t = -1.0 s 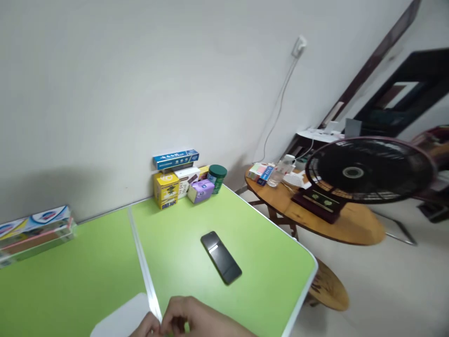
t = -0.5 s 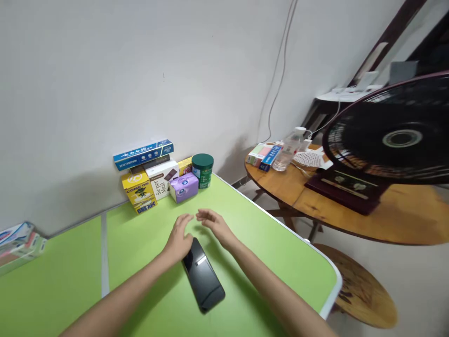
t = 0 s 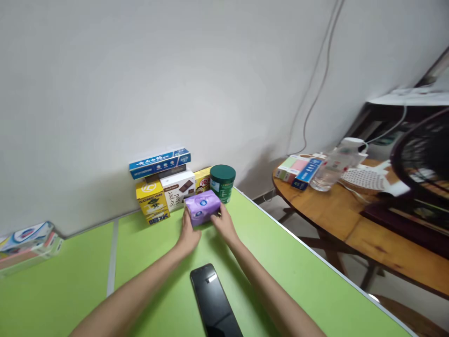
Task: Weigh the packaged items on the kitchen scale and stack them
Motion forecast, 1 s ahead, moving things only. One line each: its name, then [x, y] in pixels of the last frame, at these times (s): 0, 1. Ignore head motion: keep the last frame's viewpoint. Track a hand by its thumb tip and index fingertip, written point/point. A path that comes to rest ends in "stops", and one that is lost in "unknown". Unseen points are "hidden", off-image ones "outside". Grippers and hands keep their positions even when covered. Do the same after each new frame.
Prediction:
purple tissue pack: [203, 207] outside
right hand: [212, 217]/[211, 201] outside

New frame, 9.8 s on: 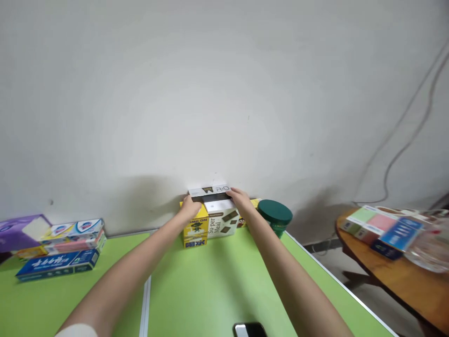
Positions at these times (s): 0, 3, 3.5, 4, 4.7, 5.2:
slim black and white box: [210, 193] [70, 222] stops
yellow cube-shaped box: [194, 226] [194, 226] [194, 226] [192, 234] outside outside
right hand: [226, 191]/[226, 188] outside [220, 287]/[216, 264] [203, 261]/[202, 241] outside outside

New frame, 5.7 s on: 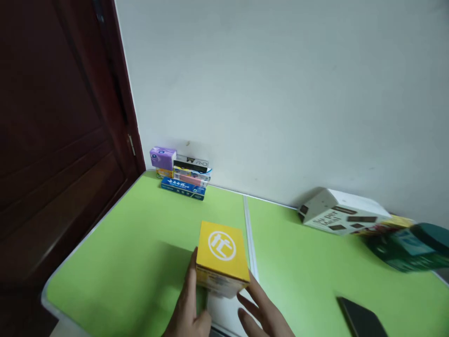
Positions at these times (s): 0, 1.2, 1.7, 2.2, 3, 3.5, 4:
yellow cube-shaped box: [222, 258] [151, 170] stops
white Super Meal box: [342, 213] [342, 213] [342, 213] [344, 211] [305, 253] [250, 280] [233, 266]
left hand: [198, 310]/[191, 260] [151, 182]/[145, 178] [278, 300]/[278, 286] unknown

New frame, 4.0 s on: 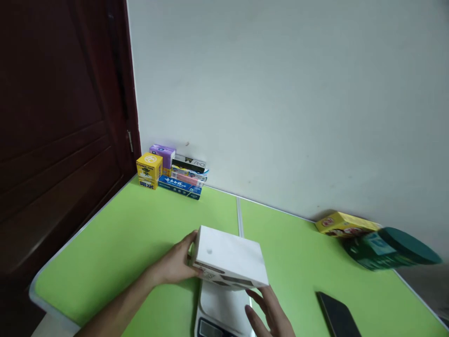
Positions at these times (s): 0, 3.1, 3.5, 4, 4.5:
white Super Meal box: [229, 259] hidden [134, 182] stops
green lidded jar: [388, 249] [377, 243] [351, 282] [236, 276] [258, 286]
left hand: [204, 274]/[204, 229] [415, 270]/[401, 239] [359, 324]/[346, 264] [220, 327]/[222, 273] [205, 322]/[215, 267]
right hand: [249, 302]/[247, 276] [432, 267]/[445, 250] [394, 305]/[399, 278] [253, 315]/[270, 272] [237, 307]/[242, 280]

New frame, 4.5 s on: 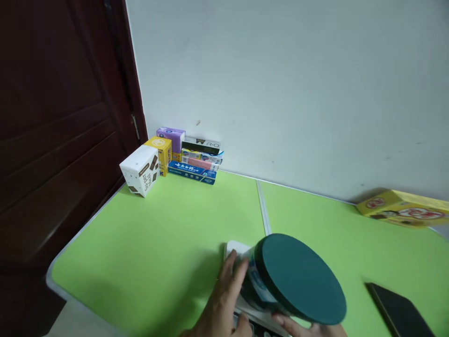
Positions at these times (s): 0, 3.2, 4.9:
green lidded jar: [291, 280] hidden [174, 169]
flat yellow snack box: [405, 209] [446, 232] [250, 248]
left hand: [234, 322]/[243, 260] [417, 248]/[394, 209] [206, 251]/[205, 222]
right hand: [272, 306]/[274, 273] outside [270, 274]/[268, 250]

